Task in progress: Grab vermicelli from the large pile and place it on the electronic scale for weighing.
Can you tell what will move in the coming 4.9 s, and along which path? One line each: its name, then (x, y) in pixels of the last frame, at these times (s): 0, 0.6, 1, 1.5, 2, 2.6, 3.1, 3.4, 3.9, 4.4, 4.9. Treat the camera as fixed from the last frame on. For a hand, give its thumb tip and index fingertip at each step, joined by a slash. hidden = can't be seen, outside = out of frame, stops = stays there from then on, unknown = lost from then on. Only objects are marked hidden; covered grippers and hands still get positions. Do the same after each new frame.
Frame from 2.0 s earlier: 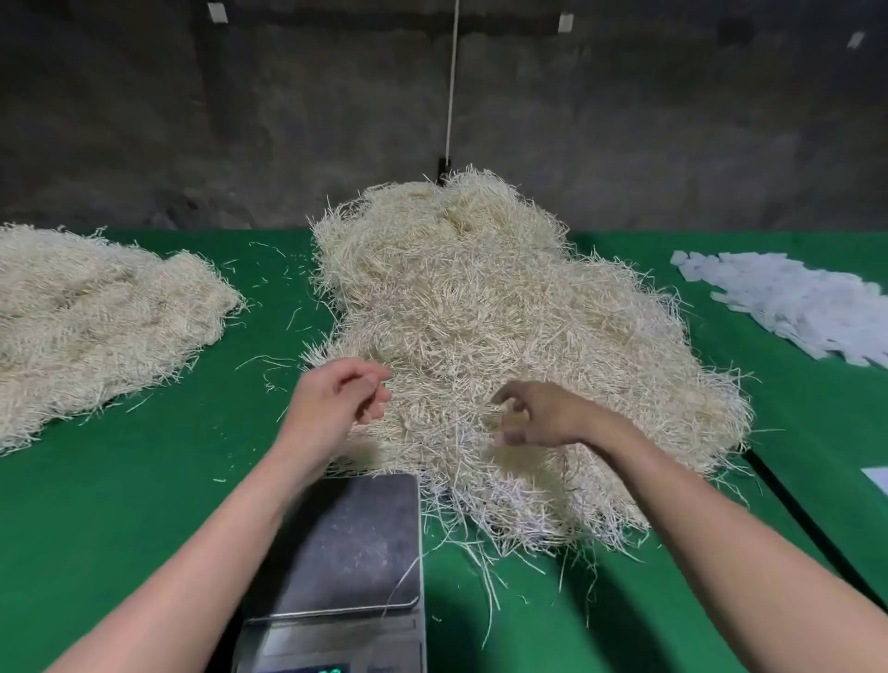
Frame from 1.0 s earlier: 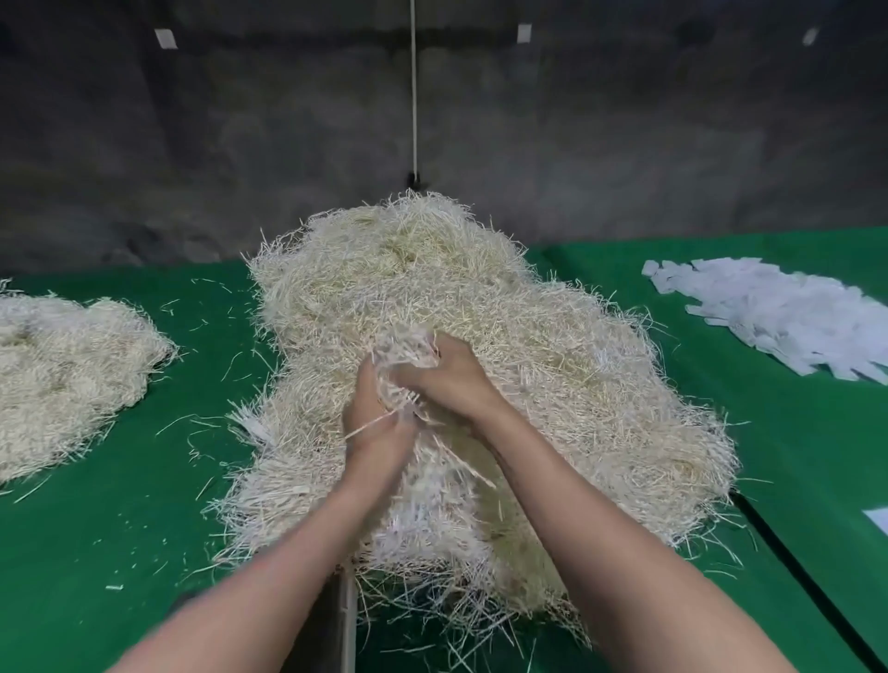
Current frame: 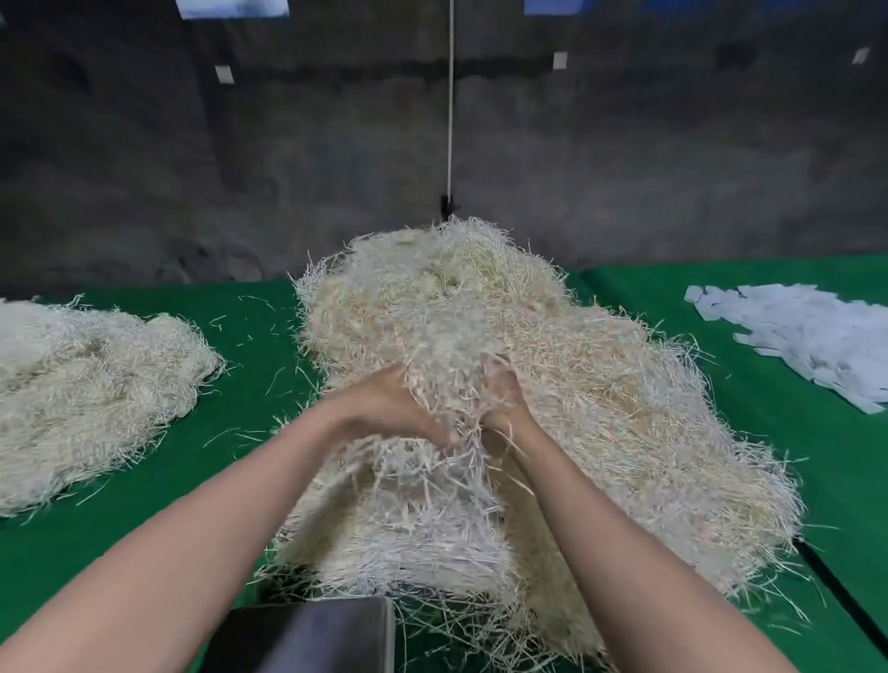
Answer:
bundle of pale vermicelli: (444, 375) (391, 324) (327, 314) (272, 305) (295, 294) (351, 351) (270, 312) (276, 317) (276, 411) (279, 504) (323, 582)
left hand: (455, 433)/(420, 382) (383, 328)/(400, 315) (338, 300)/(351, 297) (262, 292)/(284, 289) (311, 297)/(322, 295) (355, 336)/(359, 336) (284, 301)/(306, 288) unknown
right hand: (467, 371)/(456, 378) (445, 432)/(461, 390) (445, 439)/(464, 382) (420, 457)/(411, 428) (365, 455)/(363, 450) (387, 406)/(384, 418) (415, 387)/(400, 329) (332, 427)/(332, 416) (277, 411)/(268, 405) (202, 489)/(238, 490) (251, 629)/(309, 570)

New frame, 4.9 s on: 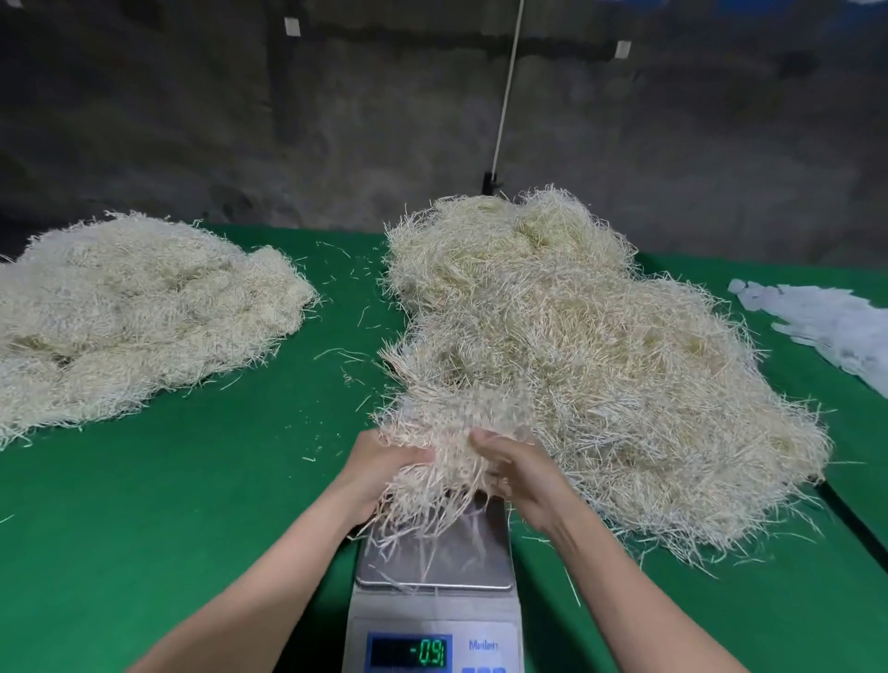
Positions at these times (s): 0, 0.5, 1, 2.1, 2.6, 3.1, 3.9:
bundle of pale vermicelli: (441, 461) (438, 504) (432, 518) stops
left hand: (445, 456)/(390, 427) (435, 487)/(422, 430) (415, 473)/(422, 456) (395, 423)/(405, 416) (401, 424)/(411, 421) (462, 394)/(473, 390) (567, 324)/(550, 282)
right hand: (462, 443)/(469, 428) (476, 506)/(472, 466) (457, 518)/(457, 461) (469, 479)/(463, 430) (468, 479)/(462, 433) (559, 400)/(560, 357) (537, 283)/(545, 282)

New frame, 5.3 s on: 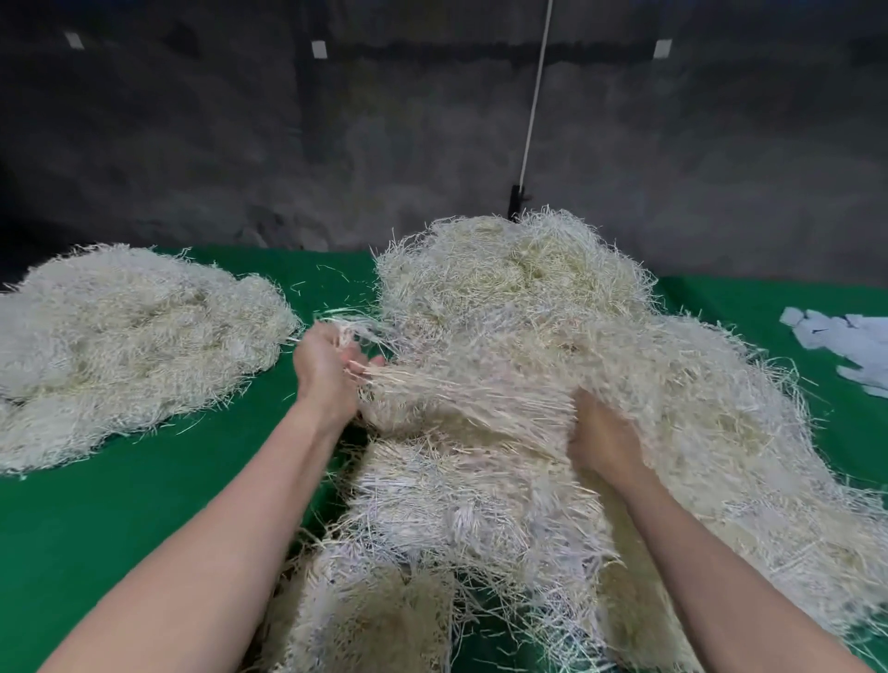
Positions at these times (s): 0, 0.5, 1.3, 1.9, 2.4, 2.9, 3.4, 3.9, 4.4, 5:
small tuft of pale vermicelli: (382, 377) (389, 360) (395, 391) (405, 367) (370, 385) (365, 496) (366, 550) hidden hidden hidden
left hand: (340, 342)/(345, 336) (381, 287)/(388, 312) (376, 355)/(368, 369) (405, 326)/(403, 321) (387, 370)/(372, 402) (358, 518)/(369, 423) (338, 582)/(339, 560) (298, 541)/(312, 521) (273, 508)/(285, 489) (279, 505)/(294, 475)
right hand: (587, 435)/(573, 392) (424, 459)/(425, 387) (557, 432)/(559, 434) (410, 429)/(414, 433) (526, 413)/(507, 374) (367, 491)/(362, 453) (384, 564)/(402, 532) (387, 582)/(381, 531) (338, 523)/(350, 473) (350, 520)/(352, 470)

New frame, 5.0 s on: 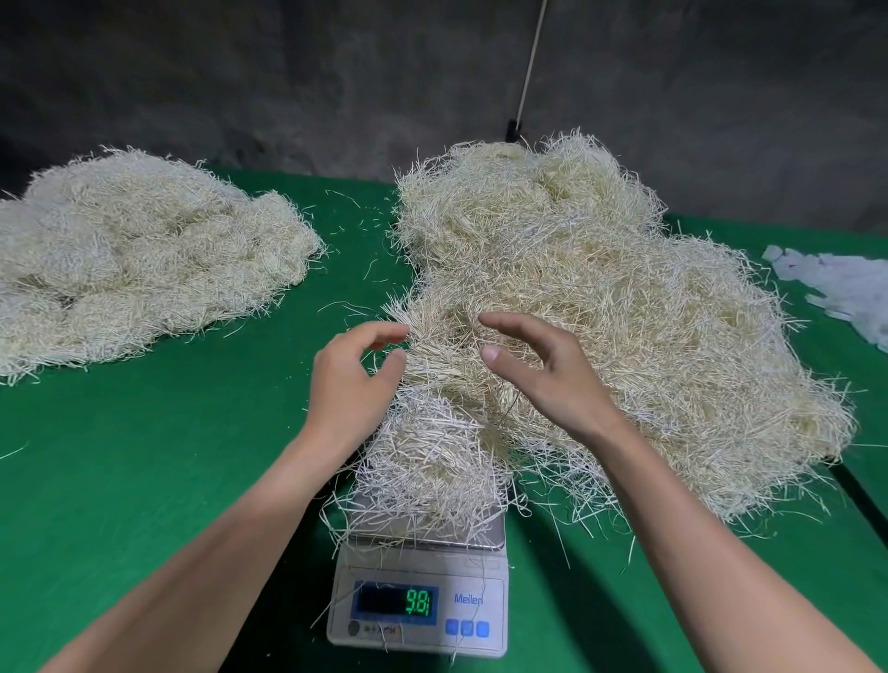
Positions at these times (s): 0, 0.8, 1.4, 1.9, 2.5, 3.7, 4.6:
bundle of pale vermicelli: (425, 469) (425, 469) (411, 434) (437, 310) (448, 302) (466, 329) (469, 358)
left hand: (399, 349)/(411, 326) (394, 353)/(393, 331) (433, 377)/(397, 346) (442, 246)/(419, 248) (395, 312)/(451, 330) (426, 274)/(439, 288) (451, 300)/(467, 321)
right hand: (475, 347)/(474, 312) (405, 497)/(403, 370) (429, 426)/(416, 358) (434, 229)/(499, 195) (503, 259)/(499, 275) (508, 281)/(490, 300) (484, 304)/(474, 322)

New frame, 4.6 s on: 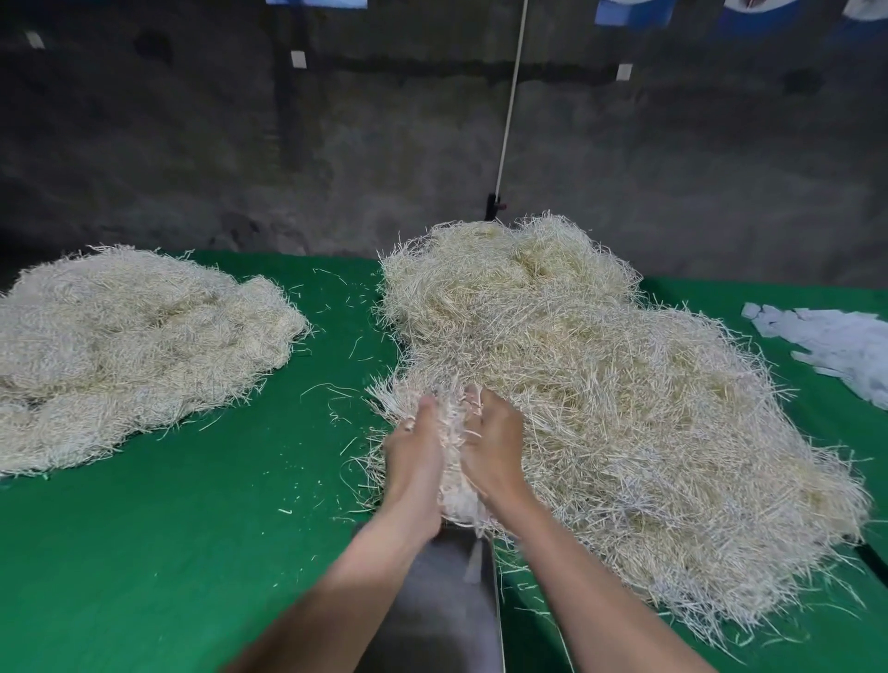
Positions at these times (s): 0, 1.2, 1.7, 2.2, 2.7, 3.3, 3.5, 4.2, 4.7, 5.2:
bundle of pale vermicelli: (452, 451) (444, 420) (436, 455) (443, 457) (431, 429) (432, 434) (433, 430) (438, 425) (456, 448) (445, 447)
left hand: (428, 397)/(446, 417) (383, 397)/(437, 399) (395, 387)/(433, 416) (420, 385)/(418, 385) (416, 395)/(437, 410) (397, 385)/(413, 401) (399, 372)/(386, 378) (394, 328)/(412, 344) (438, 387)/(460, 413) (414, 371)/(402, 383)
right hand: (463, 398)/(453, 420) (492, 357)/(473, 360) (454, 394)/(438, 425) (460, 370)/(459, 353) (441, 405)/(437, 409) (450, 423)/(455, 418) (470, 422)/(469, 414) (452, 349)/(449, 348) (478, 394)/(458, 422) (511, 383)/(497, 397)

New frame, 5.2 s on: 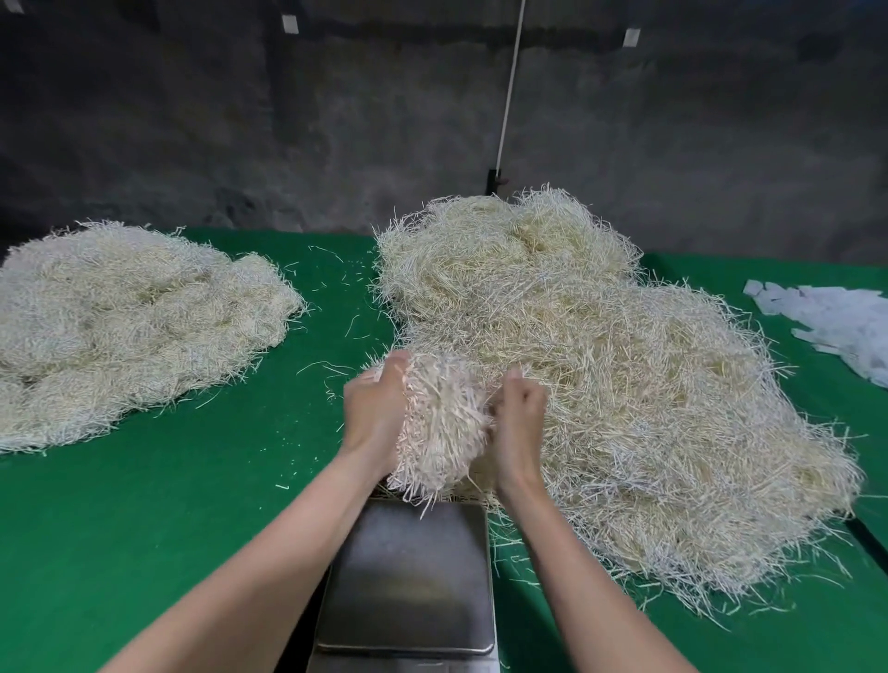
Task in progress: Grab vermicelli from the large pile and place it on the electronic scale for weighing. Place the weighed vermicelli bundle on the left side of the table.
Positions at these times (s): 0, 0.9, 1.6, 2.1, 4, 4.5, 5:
bundle of pale vermicelli: (437, 423) (444, 436) (436, 439) (422, 440) hidden (169, 413) (169, 413)
left hand: (406, 348)/(395, 359) (426, 382)/(445, 404) (419, 341)/(409, 353) (388, 386)/(391, 422) unknown
right hand: (504, 359)/(490, 373) (465, 406)/(444, 429) (452, 375)/(447, 386) (441, 409)/(437, 421) (409, 487)/(400, 475) unknown

